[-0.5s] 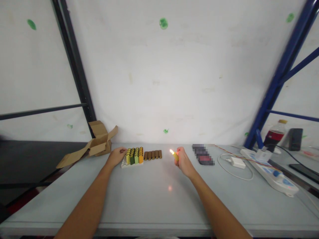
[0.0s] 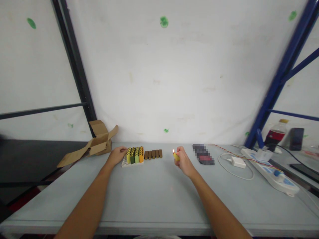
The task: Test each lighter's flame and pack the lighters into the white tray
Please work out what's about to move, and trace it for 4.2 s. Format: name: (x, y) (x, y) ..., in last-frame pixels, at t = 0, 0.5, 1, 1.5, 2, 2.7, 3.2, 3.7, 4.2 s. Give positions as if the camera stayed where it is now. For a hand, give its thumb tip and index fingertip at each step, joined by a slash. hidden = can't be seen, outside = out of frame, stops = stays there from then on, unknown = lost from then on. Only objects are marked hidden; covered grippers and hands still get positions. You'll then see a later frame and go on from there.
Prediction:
yellow lighter: (176, 157) (177, 157) (167, 159) (138, 144) (122, 155) (126, 158) (127, 161) stops
brown lighter: (160, 153) (160, 153) (160, 153) (160, 153) (160, 153) (160, 153) (167, 155) (174, 153) (181, 152)
left hand: (129, 150)/(128, 151) (124, 142)/(125, 140) (155, 155)/(156, 149) (141, 145)/(141, 142) (127, 156)/(124, 154) (129, 163)/(124, 159) (116, 151)/(116, 147) (120, 155)/(123, 149) (126, 155)/(127, 153)
right hand: (177, 153)/(177, 153) (177, 149)/(177, 152) (164, 165)/(168, 156) (173, 163)/(173, 150) (176, 164)/(173, 160) (170, 161)/(166, 157) (169, 158)/(168, 156) (174, 154)/(174, 153) (180, 148)/(181, 150)

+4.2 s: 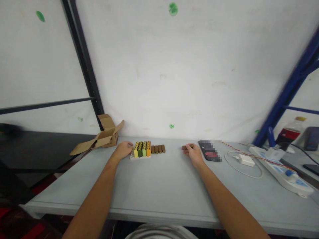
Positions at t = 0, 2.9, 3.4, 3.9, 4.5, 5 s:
brown lighter: (186, 148) (180, 152) (180, 153) (179, 153) (172, 154) (138, 135)
left hand: (131, 149)/(133, 147) (139, 150)/(140, 148) (139, 150)/(141, 148) (138, 150)/(140, 148) (159, 149)/(160, 143) (137, 135)/(137, 135)
right hand: (185, 144)/(186, 146) (180, 147)/(181, 146) (179, 149)/(180, 147) (179, 150)/(181, 148) (168, 158)/(173, 151) (168, 159)/(172, 148)

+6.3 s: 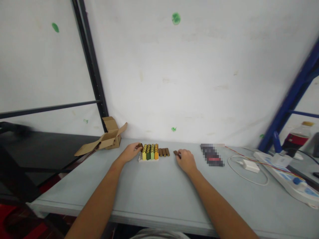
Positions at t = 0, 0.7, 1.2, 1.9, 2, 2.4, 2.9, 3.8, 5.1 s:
brown lighter: (177, 153) (179, 151) (183, 151) (182, 147) (182, 147) (185, 151) (182, 153) (177, 153) (177, 155)
right hand: (178, 156)/(177, 155) (183, 148)/(182, 146) (184, 144)/(184, 141) (178, 148)/(177, 145) (178, 148)/(176, 146) (183, 145)/(183, 155) (181, 149)/(183, 157) (178, 151)/(181, 149) (176, 152)/(179, 152)

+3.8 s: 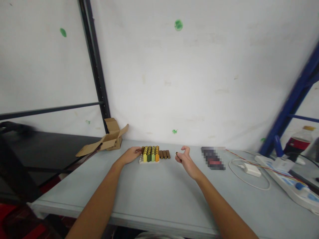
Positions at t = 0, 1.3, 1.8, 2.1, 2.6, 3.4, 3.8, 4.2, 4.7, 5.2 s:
brown lighter: (177, 155) (177, 158) (174, 156) (171, 161) (140, 140) (141, 149) (141, 150) hidden hidden hidden
brown lighter: (168, 154) (168, 154) (168, 154) (168, 154) (168, 154) (168, 154) (172, 157) (173, 157) (184, 148) (187, 148)
left hand: (143, 153)/(145, 153) (144, 153)/(145, 153) (145, 144)/(147, 144) (166, 159)/(167, 152) (140, 139)/(138, 139) (144, 152)/(142, 153) (142, 154)/(142, 153) (137, 152)/(139, 151) stops
right hand: (178, 154)/(181, 151) (176, 155)/(180, 155) (172, 158)/(178, 154) (168, 167)/(173, 157) (171, 161)/(177, 149) (171, 166)/(166, 156) (175, 161)/(177, 156) (179, 160)/(177, 158) (183, 148)/(183, 148) (186, 148)/(184, 143)

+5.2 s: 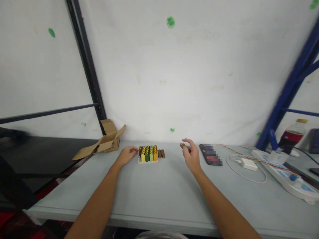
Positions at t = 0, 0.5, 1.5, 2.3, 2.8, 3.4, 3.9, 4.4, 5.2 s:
brown lighter: (184, 146) (184, 147) (186, 151) (176, 152) (144, 140) (136, 149) (137, 150) (138, 150) hidden
brown lighter: (163, 153) (163, 153) (163, 153) (163, 153) (163, 153) (163, 153) (163, 153) (163, 154) (177, 152)
left hand: (135, 153)/(138, 152) (136, 152)/(139, 153) (136, 153)/(139, 153) (156, 147)/(158, 145) (140, 138)/(141, 137) (142, 152)/(141, 151) (143, 152)/(140, 152) (142, 153)/(139, 153) (139, 154)/(138, 148)
right hand: (183, 146)/(182, 142) (180, 146)/(181, 141) (186, 146)/(185, 155) (172, 153)/(175, 159) (169, 161)/(167, 151) (173, 159)/(171, 156) (172, 160)/(170, 156) (165, 164)/(164, 158) (179, 150)/(179, 151)

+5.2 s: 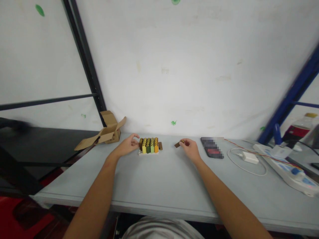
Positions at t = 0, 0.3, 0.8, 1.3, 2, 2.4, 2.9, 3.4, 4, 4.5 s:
brown lighter: (178, 144) (192, 136) (185, 138) (184, 140) (181, 145) (174, 150) (167, 150) (138, 136) (139, 145) (140, 147)
left hand: (139, 146)/(139, 140) (137, 143)/(139, 140) (137, 144)/(140, 141) (138, 143)/(140, 142) (139, 143)/(141, 142) (138, 140)/(140, 137) (159, 150)/(160, 145) (137, 133)/(136, 131) (142, 147)/(140, 145) (144, 148)/(140, 147)
right hand: (180, 143)/(180, 143) (189, 134)/(190, 134) (183, 138)/(180, 139) (182, 140)/(183, 145) (181, 141)/(183, 139) (174, 154)/(176, 145) (167, 155)/(168, 148) (168, 151)/(170, 143) (172, 149)/(172, 148) (166, 153)/(162, 146)

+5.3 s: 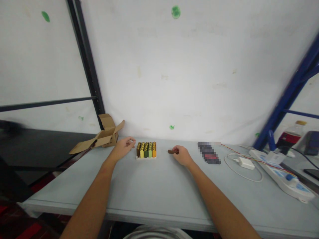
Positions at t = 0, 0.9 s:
brown lighter: (171, 152) (180, 141)
right hand: (176, 155)/(172, 152) (179, 138)/(177, 138)

